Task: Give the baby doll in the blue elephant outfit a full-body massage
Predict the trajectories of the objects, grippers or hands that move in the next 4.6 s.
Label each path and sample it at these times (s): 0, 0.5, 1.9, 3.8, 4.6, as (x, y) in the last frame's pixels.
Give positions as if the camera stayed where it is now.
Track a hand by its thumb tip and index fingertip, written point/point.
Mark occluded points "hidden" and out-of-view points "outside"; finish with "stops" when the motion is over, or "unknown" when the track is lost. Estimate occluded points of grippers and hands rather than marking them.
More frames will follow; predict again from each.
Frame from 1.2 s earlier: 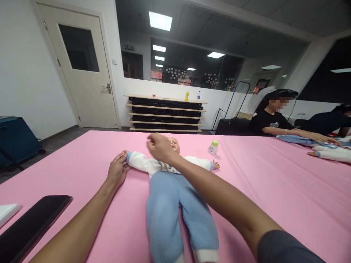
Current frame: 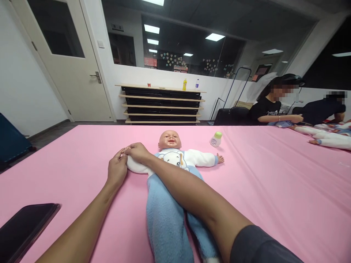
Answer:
left hand: (128, 153)/(130, 147) (132, 153)/(131, 147) (140, 160)/(130, 145) unknown
right hand: (125, 151)/(123, 151) (128, 145)/(127, 151) (125, 147)/(129, 153) (129, 143)/(127, 150) (124, 148)/(125, 150)

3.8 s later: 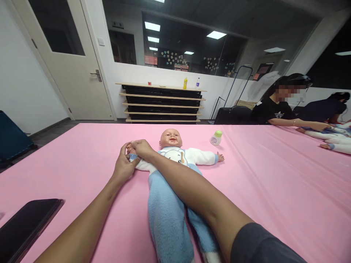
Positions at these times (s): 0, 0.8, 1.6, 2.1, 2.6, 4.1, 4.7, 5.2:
right hand: (130, 141)/(128, 147) (125, 146)/(127, 148) (125, 145)/(130, 148) (127, 149)/(126, 148) (130, 140)/(128, 147) (126, 147)/(131, 148) (126, 150)/(127, 148) (129, 141)/(129, 146)

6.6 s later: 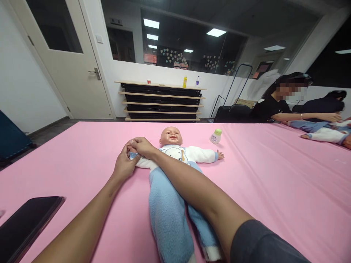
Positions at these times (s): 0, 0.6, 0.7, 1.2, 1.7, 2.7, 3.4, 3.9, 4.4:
left hand: (140, 154)/(134, 142) (141, 154)/(137, 142) (142, 154)/(135, 141) (142, 154)/(137, 142) (141, 154)/(127, 142) stops
right hand: (128, 143)/(128, 145) (128, 142)/(130, 147) (128, 140)/(129, 145) (127, 140)/(130, 146) (127, 147)/(129, 145) (127, 141)/(130, 144) (128, 141)/(129, 142) (131, 141)/(129, 142) (133, 137)/(131, 142)

